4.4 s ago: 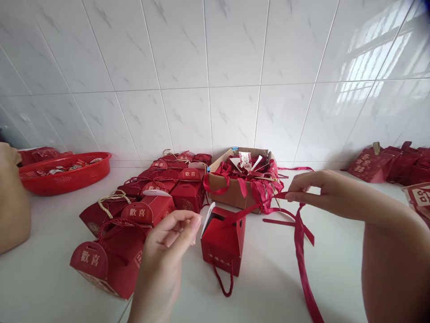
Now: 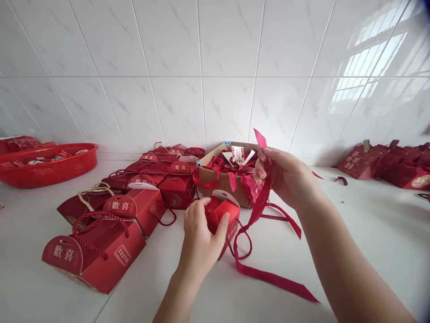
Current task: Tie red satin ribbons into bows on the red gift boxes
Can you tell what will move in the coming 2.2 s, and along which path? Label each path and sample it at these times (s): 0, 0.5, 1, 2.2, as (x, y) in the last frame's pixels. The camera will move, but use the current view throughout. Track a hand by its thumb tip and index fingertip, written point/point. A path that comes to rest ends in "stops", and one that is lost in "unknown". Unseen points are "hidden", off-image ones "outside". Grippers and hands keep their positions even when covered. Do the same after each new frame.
red gift box with rope handles: (221, 220) (207, 256) (210, 260) (202, 261)
red satin ribbon: (241, 231) (250, 258) (246, 267) (228, 271)
left hand: (224, 215)/(212, 203) (187, 246)/(196, 246) (201, 241)/(210, 234) (196, 223)/(196, 228)
right hand: (263, 150)/(264, 165) (250, 212)/(265, 223) (243, 229)/(256, 244) (213, 211)/(215, 220)

